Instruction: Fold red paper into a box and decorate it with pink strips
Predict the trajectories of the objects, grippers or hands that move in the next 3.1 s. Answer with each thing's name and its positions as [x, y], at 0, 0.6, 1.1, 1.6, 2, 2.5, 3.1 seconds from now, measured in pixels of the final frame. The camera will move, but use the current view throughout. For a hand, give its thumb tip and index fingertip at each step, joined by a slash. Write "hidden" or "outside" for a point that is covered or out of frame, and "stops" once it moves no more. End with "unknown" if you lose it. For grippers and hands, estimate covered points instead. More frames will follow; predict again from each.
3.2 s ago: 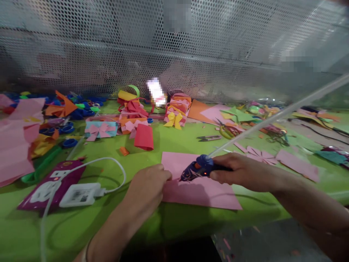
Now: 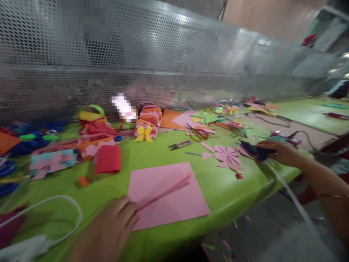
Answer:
left hand: [132, 214]/[138, 212] [132, 213]/[140, 214] [124, 217]/[149, 199] [127, 217]/[152, 197] [136, 215]/[154, 201] [134, 221]/[152, 202] [115, 241]/[130, 220]
right hand: [268, 152]/[256, 150] [187, 178]/[183, 184] [183, 185]/[185, 191] [175, 188]/[178, 192] [168, 197]/[171, 198] [190, 182]/[192, 186] [191, 181]/[191, 184]

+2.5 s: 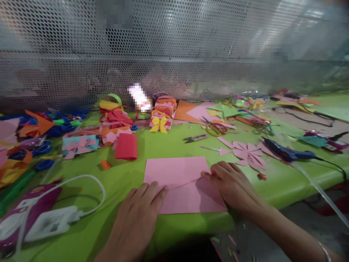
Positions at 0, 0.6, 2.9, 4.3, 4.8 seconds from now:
folded pink paper strip: [178, 187] [175, 186] [168, 147] [141, 143] [126, 146]
small thread snips: [195, 138] [195, 138] [195, 138] [187, 140] [178, 134]
left hand: [150, 204]/[167, 189] [134, 219]/[147, 203] [173, 155]/[161, 168] [158, 154]/[153, 148] [154, 149]/[150, 149]
right hand: [205, 175]/[207, 179] [207, 175]/[206, 178] [169, 131]/[175, 136] [197, 138]/[191, 140] [180, 137]/[179, 140]

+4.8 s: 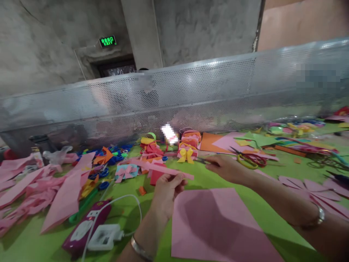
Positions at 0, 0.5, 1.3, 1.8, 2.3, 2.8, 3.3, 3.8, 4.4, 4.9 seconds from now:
small thread snips: [208, 162] [198, 174] [195, 178] stops
left hand: [186, 174]/[183, 175] [187, 176]/[187, 175] [190, 176]/[186, 175] [191, 177]/[186, 176] [189, 177]/[185, 175] [191, 177]/[186, 175] [192, 178]/[186, 176] [190, 179]/[184, 176] [194, 179]/[190, 177] [195, 180]/[192, 178]
right hand: [210, 165]/[210, 169] [201, 176]/[197, 184] [200, 181]/[196, 187] [200, 181]/[199, 191] [200, 182]/[199, 193] [200, 182]/[199, 191] [200, 183]/[201, 193] [201, 183]/[205, 192] [199, 182]/[198, 191] [199, 183]/[200, 194]

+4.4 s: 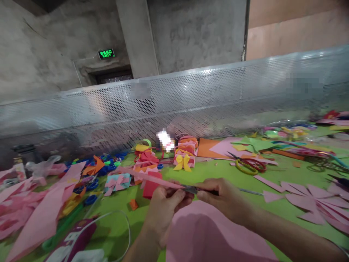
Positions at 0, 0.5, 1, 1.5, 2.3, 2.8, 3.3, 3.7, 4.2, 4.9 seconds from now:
folded pink paper strip: [155, 180] [157, 181] [158, 182] [158, 184] [165, 187] [177, 185] [185, 191] [187, 194] stops
small thread snips: [192, 190] [192, 191] [192, 191] [192, 192] [203, 189] [199, 175] [191, 191] stops
left hand: [190, 189]/[186, 187] [191, 191]/[188, 188] [193, 192]/[190, 189] [195, 193]/[191, 191] [192, 191]/[185, 192] [174, 181]/[174, 183] [185, 187]/[182, 190] [183, 189]/[184, 191] [187, 191]/[189, 190] [188, 192]/[190, 192]
right hand: [196, 193]/[196, 203] [196, 194]/[198, 207] [196, 195]/[197, 208] [197, 196]/[198, 208] [194, 196]/[204, 203] [198, 181]/[198, 187] [189, 194]/[202, 206] [192, 197]/[204, 209] [194, 196]/[203, 209] [195, 197]/[206, 209]

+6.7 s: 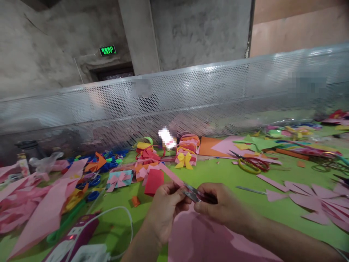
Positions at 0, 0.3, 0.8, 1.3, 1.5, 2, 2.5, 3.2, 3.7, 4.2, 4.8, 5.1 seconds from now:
folded pink paper strip: [197, 199] [198, 200] [201, 205] [202, 208] [203, 208] [203, 210] [205, 212] [205, 212] [204, 213] [205, 213] stops
small thread snips: [194, 194] [200, 187] [195, 189] [192, 193] stops
right hand: [194, 203]/[204, 205] [196, 199]/[203, 199] [194, 198]/[205, 205] [195, 199]/[205, 208] [195, 198]/[207, 207] [195, 198]/[208, 208] [196, 200]/[207, 209] [195, 200]/[207, 210] [195, 199]/[208, 209] [194, 200]/[207, 208] [193, 199]/[206, 210] [191, 197]/[198, 212]

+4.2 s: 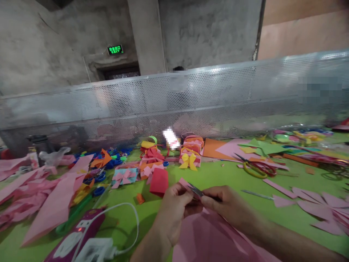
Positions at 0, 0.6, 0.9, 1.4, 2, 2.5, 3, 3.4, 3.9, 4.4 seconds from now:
folded pink paper strip: [211, 214] [212, 214] [213, 216] [214, 216] [215, 217] [217, 218] [217, 219] stops
left hand: [196, 191]/[197, 191] [196, 192]/[198, 191] [196, 192]/[198, 191] [197, 194]/[198, 191] [198, 193]/[200, 192] [195, 194]/[196, 189] [189, 185]/[194, 189] [191, 186]/[194, 190] stops
right hand: [200, 200]/[213, 209] [199, 200]/[211, 211] [197, 197]/[204, 212] [200, 199]/[209, 211] [202, 201]/[212, 212] [199, 200]/[213, 211] [199, 198]/[212, 210] [198, 198]/[213, 210] [198, 196]/[209, 210] [199, 197]/[214, 209]

